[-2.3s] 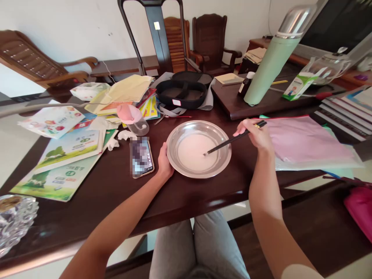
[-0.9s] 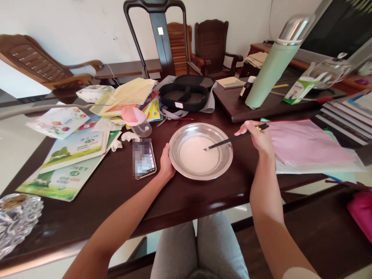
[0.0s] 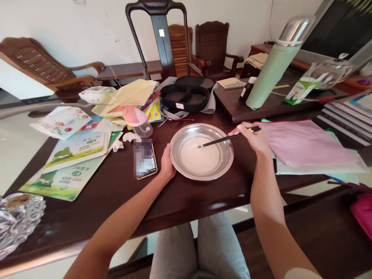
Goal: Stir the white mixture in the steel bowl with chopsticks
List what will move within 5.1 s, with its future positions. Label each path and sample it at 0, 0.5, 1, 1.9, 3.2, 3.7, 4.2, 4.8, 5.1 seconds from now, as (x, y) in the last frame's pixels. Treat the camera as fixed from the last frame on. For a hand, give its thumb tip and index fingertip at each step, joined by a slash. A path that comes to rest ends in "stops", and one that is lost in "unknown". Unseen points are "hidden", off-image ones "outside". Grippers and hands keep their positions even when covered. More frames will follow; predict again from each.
black chopsticks: (230, 137) (231, 138) (232, 138) (229, 137) (222, 144) (223, 141) (223, 140) (233, 138) (222, 142)
right hand: (235, 126)/(235, 136) (237, 125)/(236, 135) (239, 124)/(238, 135) (235, 126)/(234, 135) (228, 132)/(228, 141) (229, 131)/(229, 139) (230, 130)/(229, 138) (239, 124)/(237, 136) (228, 132)/(228, 139)

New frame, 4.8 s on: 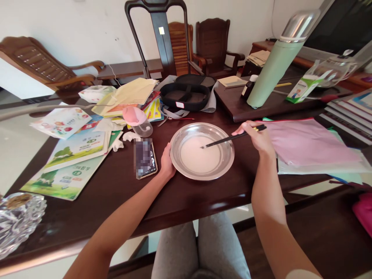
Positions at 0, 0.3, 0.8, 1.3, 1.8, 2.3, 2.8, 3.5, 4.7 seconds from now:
black chopsticks: (234, 137) (223, 141) (224, 139) (226, 137) (231, 137) (234, 136) (237, 138) (224, 144) (237, 139)
right hand: (240, 123)/(238, 135) (229, 131)/(229, 138) (230, 129)/(230, 137) (232, 127)/(232, 135) (238, 123)/(237, 134) (241, 121)/(239, 134) (243, 121)/(242, 134) (231, 131)/(230, 140) (243, 122)/(241, 135)

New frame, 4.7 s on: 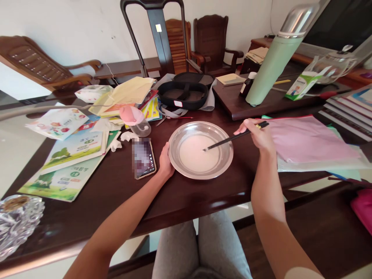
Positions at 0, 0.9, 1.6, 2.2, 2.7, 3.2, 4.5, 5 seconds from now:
black chopsticks: (236, 137) (236, 135) (224, 143) (222, 137) (224, 135) (227, 134) (221, 138) (222, 138)
right hand: (241, 120)/(240, 133) (242, 119)/(240, 132) (230, 128)/(229, 139) (229, 127)/(228, 136) (230, 125)/(230, 134) (233, 123)/(232, 133) (228, 128)/(227, 137) (228, 127)/(227, 135)

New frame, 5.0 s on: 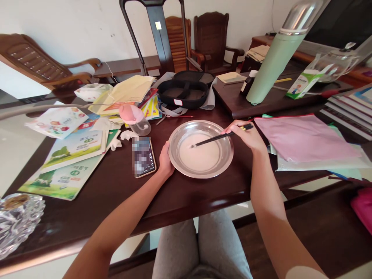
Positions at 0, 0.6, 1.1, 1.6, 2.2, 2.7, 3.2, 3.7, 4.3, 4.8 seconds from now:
black chopsticks: (223, 136) (233, 134) (235, 133) (236, 134) (235, 139) (234, 140) (235, 140) (229, 141) (222, 138) (221, 138)
right hand: (228, 126)/(228, 134) (240, 119)/(239, 131) (242, 117)/(240, 130) (242, 117)/(240, 131) (241, 121)/(240, 135) (240, 121)/(239, 135) (241, 121)/(240, 136) (235, 125)/(234, 137) (228, 128)/(228, 136) (228, 127)/(227, 136)

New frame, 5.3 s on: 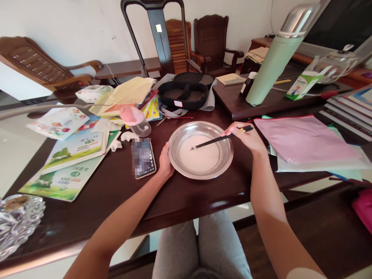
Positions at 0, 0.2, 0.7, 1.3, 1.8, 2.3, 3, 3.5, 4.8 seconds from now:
black chopsticks: (222, 138) (235, 138) (235, 140) (225, 142) (223, 143) (222, 142) (237, 137) stops
right hand: (228, 128)/(228, 136) (241, 119)/(240, 134) (240, 122)/(239, 136) (230, 128)/(230, 138) (229, 130)/(229, 139) (228, 130)/(228, 138) (243, 120)/(241, 134) stops

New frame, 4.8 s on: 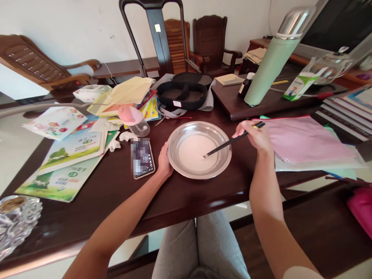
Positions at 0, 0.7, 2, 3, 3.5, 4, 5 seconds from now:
black chopsticks: (234, 139) (221, 136) (223, 143) (220, 142) (220, 140) (218, 140) (225, 136)
right hand: (239, 122)/(238, 135) (227, 126)/(227, 134) (229, 129)/(229, 139) (227, 129)/(227, 138) (227, 130)/(226, 138) (224, 130)/(224, 138) (231, 124)/(230, 134)

